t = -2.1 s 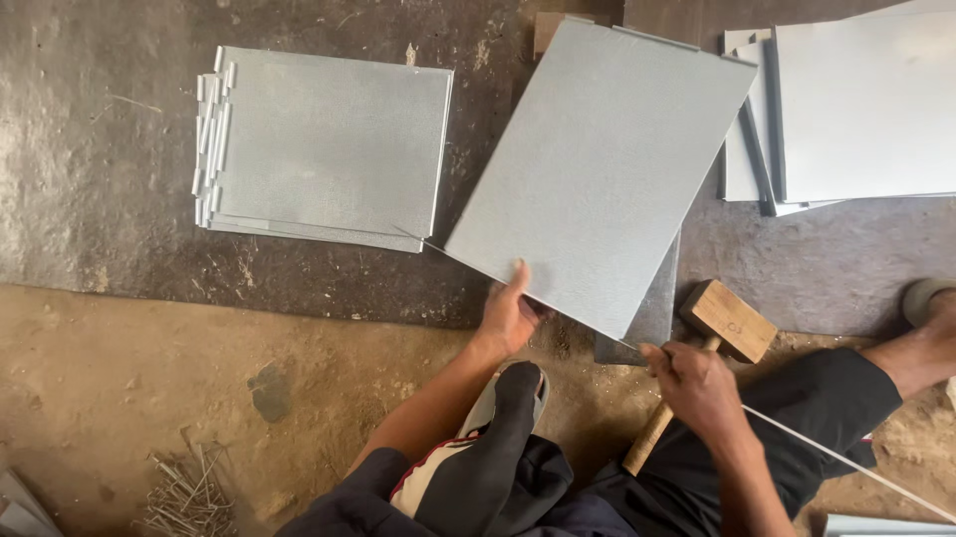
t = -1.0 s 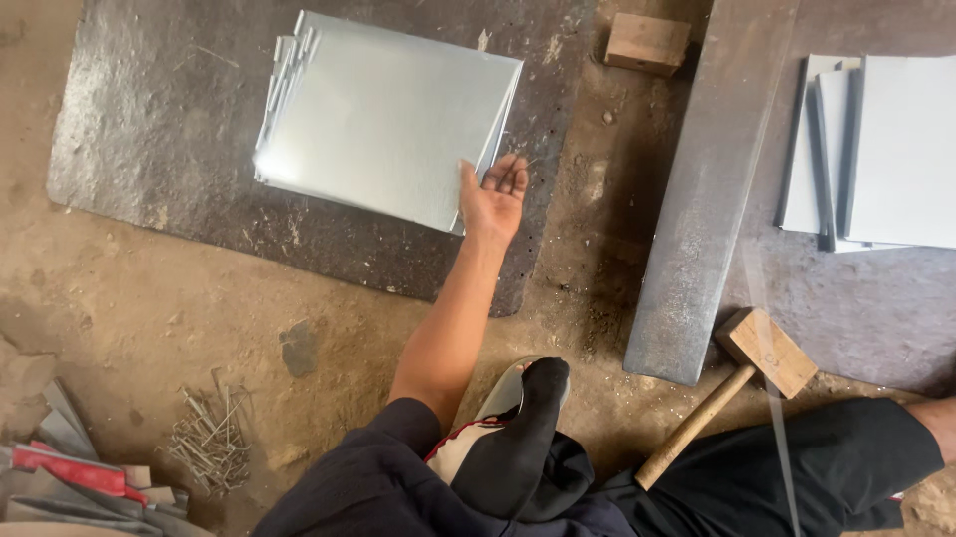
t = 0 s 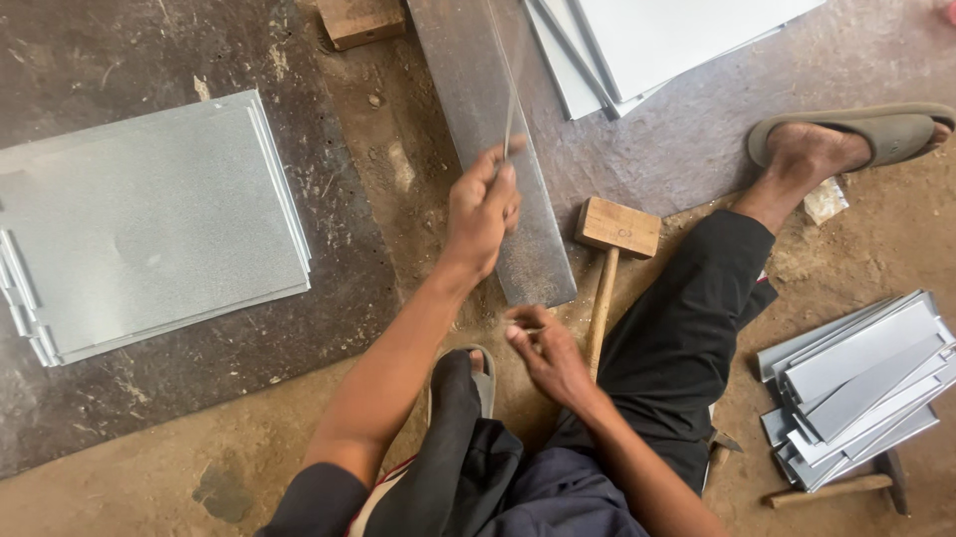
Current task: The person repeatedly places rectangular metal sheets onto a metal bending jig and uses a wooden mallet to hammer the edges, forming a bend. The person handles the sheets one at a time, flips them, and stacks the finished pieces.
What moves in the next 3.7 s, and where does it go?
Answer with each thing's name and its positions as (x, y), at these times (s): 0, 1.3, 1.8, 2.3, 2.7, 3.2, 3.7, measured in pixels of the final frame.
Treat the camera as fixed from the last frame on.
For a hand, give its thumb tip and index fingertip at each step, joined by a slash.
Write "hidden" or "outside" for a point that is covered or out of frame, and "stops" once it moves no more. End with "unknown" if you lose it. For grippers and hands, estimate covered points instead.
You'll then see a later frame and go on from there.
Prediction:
galvanized metal sheet with tabs: (687, 22) (687, 22) outside (554, 175) (475, 162) (394, 226) (413, 208)
long thin metal rod: (508, 142) (493, 130) (488, 108) (473, 63) (550, 276) (532, 139) (522, 152)
left hand: (511, 178)/(524, 158) (541, 174)/(526, 139) (507, 165)/(501, 133) (480, 221)/(472, 245) (373, 226)/(379, 215) (268, 258)/(262, 247) (443, 222)/(428, 187)
right hand: (517, 324)/(516, 312) (608, 65)/(617, 70) (616, 90)/(623, 82) (553, 322)/(555, 325) (561, 311)/(557, 339) (575, 328)/(575, 363) (563, 309)/(560, 338)

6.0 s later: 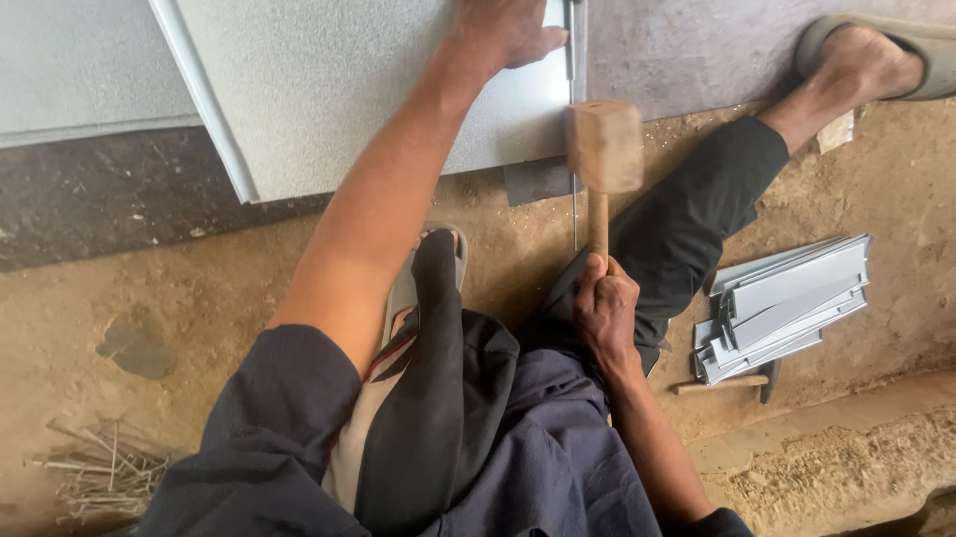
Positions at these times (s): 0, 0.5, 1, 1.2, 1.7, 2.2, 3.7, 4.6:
long thin metal rod: hidden hidden hidden (576, 20) outside outside outside outside
wooden mallet: (605, 146) (631, 132) (615, 141) (615, 141) outside outside outside outside
right hand: (595, 258)/(586, 286) (615, 252)/(587, 284) (598, 258)/(586, 285) (603, 247)/(591, 277) (608, 65)/(599, 96) (606, 36)/(609, 89) (612, 49)/(604, 98) (602, 152)/(599, 187)

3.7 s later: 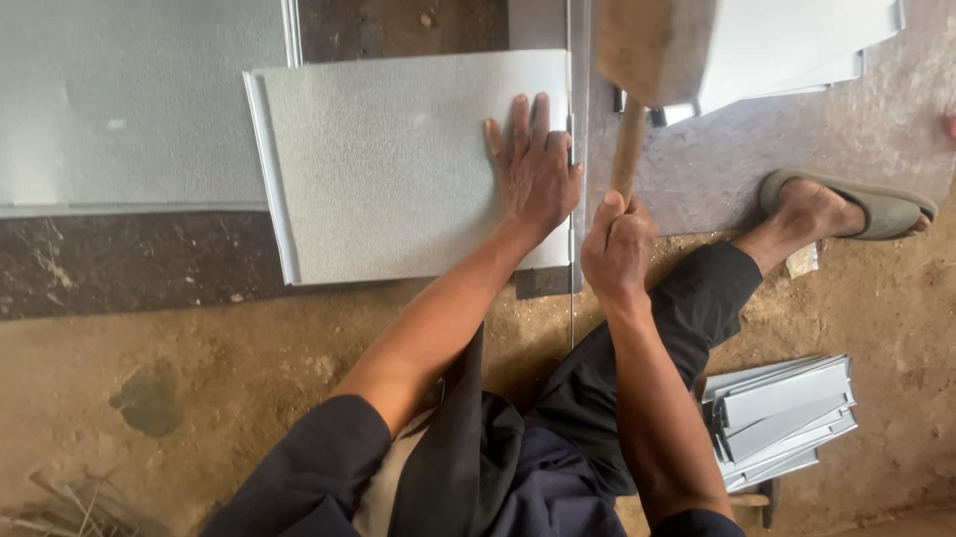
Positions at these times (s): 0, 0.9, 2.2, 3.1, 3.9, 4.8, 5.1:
galvanized metal sheet with tabs: (412, 167) (409, 164) (409, 162) (411, 165) (409, 163) (419, 159) (425, 149)
long thin metal rod: (571, 131) (581, 162) stops
wooden mallet: (654, 42) (624, 140) (621, 122) (625, 207) (645, 121) (596, 188) (603, 184)
left hand: (577, 167)/(561, 154) (543, 194)/(545, 86) (543, 192)/(546, 85) (540, 197)/(544, 89) (541, 192)/(545, 86) (481, 304)/(489, 301) (393, 237)/(395, 223)
right hand: (607, 187)/(601, 221) (598, 264)/(596, 292) (610, 249)/(590, 281) (596, 314)/(586, 334) (604, 246)/(599, 276) (580, 300)/(583, 334) (582, 309)/(573, 335)

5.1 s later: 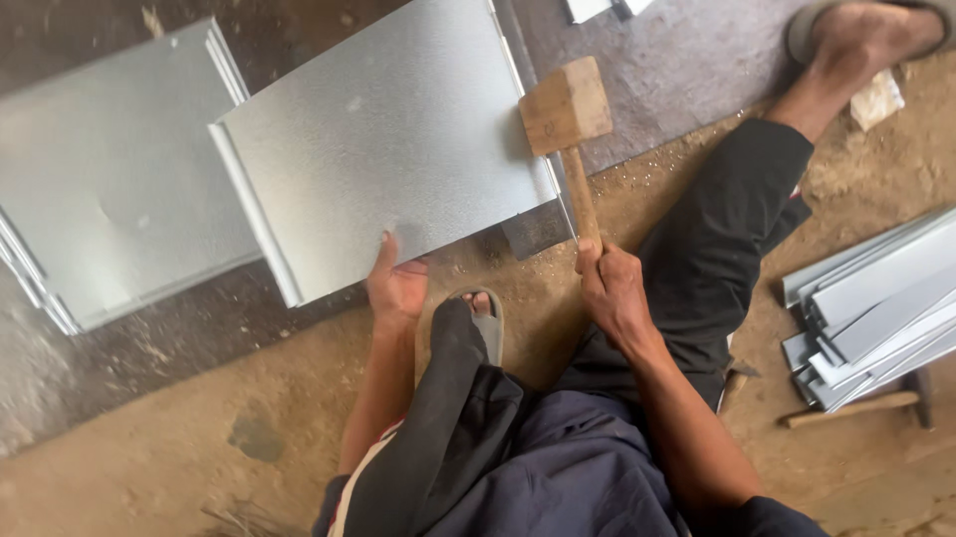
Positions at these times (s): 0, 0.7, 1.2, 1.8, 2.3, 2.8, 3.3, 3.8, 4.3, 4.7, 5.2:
galvanized metal sheet with tabs: (388, 142) (408, 137) (398, 141) (376, 131) (361, 127) (396, 113) (403, 108) (414, 112) (407, 121) (408, 106) (290, 107)
wooden mallet: (566, 106) (566, 191) (565, 187) (569, 140) (546, 122) (535, 71) (503, 46) (494, 8) outside outside (534, 4)
left hand: (386, 236)/(385, 222) (499, 197)/(493, 183) (494, 198)/(490, 185) (484, 203)/(482, 202) (489, 205)/(488, 200) (494, 215)/(501, 203) (493, 207)/(489, 197) (499, 207)/(494, 198) (496, 204)/(493, 199) (495, 198)/(495, 196) (423, 226)/(419, 207)
right hand: (587, 245)/(590, 274) (582, 309)/(577, 318) (577, 308)/(575, 328) (571, 278)/(571, 303) (556, 265)/(562, 292) (556, 233)/(563, 264) (542, 203)/(546, 233) (536, 168)/(540, 203) (530, 123)/(534, 163) (517, 105)/(527, 145) (566, 180)/(573, 215)

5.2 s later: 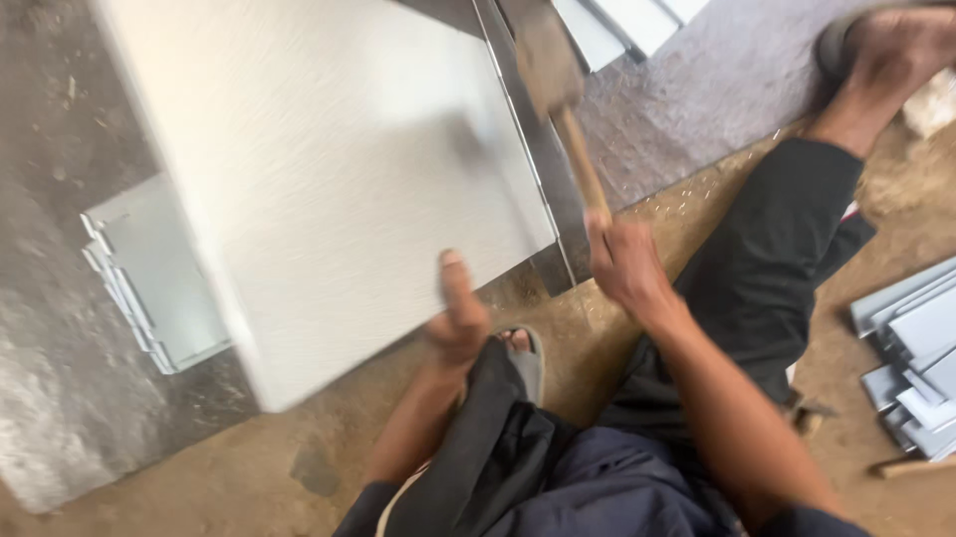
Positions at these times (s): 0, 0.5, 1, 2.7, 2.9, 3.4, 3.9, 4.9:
galvanized metal sheet with tabs: (336, 172) (413, 194) (407, 195) (404, 195) (408, 188) (437, 118) (459, 120) (351, 133)
long thin metal rod: (511, 107) (511, 107) (511, 107) (511, 107) (511, 107) (590, 98) (552, 255) (753, 333)
wooden mallet: (545, 60) (583, 171) (512, 20) (648, 191) (659, 130) (644, 157) stops
left hand: (455, 267)/(449, 250) (487, 296)/(502, 304) (534, 196)/(483, 85) (527, 193)/(488, 107) (540, 174)/(491, 86) (543, 191)/(587, 145) (510, 273)/(507, 268) (326, 184)/(339, 193)
right hand: (591, 214)/(602, 247) (623, 278)/(630, 305) (567, 153)/(582, 191) (652, 305)/(656, 328) (677, 272)/(666, 306) (672, 234)/(686, 219) (609, 241)/(639, 249) (812, 63)/(807, 106)

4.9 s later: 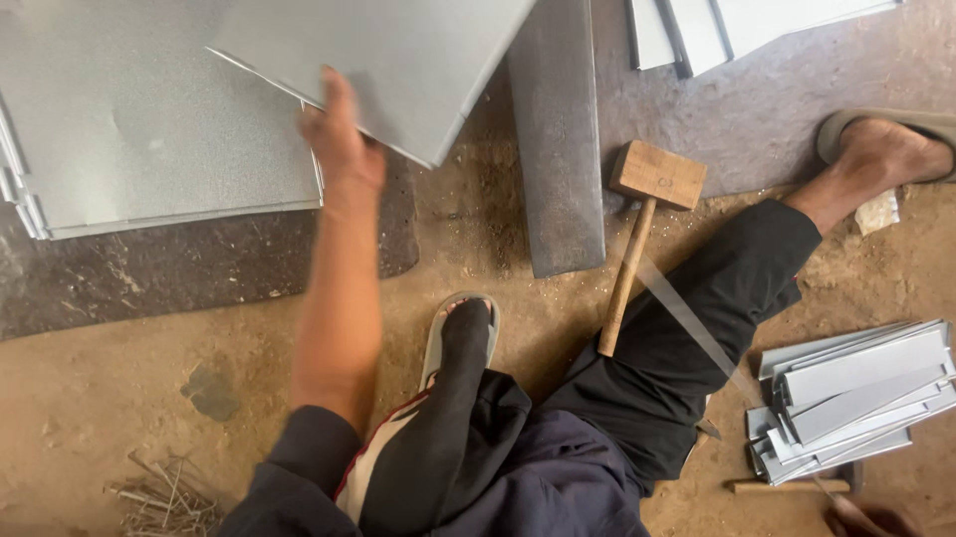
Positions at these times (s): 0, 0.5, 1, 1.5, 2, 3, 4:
galvanized metal sheet with tabs: (381, 30) (415, 149) (429, 124) (429, 124) (429, 124) (435, 127) (412, 142)
long thin metal rod: (724, 365) (696, 252) (624, 233) (529, 60) (538, 134) (582, 116) (573, 127)
wooden mallet: (659, 175) (659, 175) (659, 175) (659, 175) (659, 175) (665, 179) (623, 209)
left hand: (339, 78)/(340, 94) (280, 159)/(276, 179) (417, 153)/(409, 127) (514, 93)/(525, 57) (527, 59)/(509, 16) (564, 126)/(573, 96) (565, 127)/(566, 107)
right hand: (845, 146)/(822, 182) (758, 432)/(749, 460) (760, 336)/(762, 349) (594, 271)/(599, 264) (547, 290)/(541, 299) (629, 271)/(620, 296) (620, 320)/(614, 342)

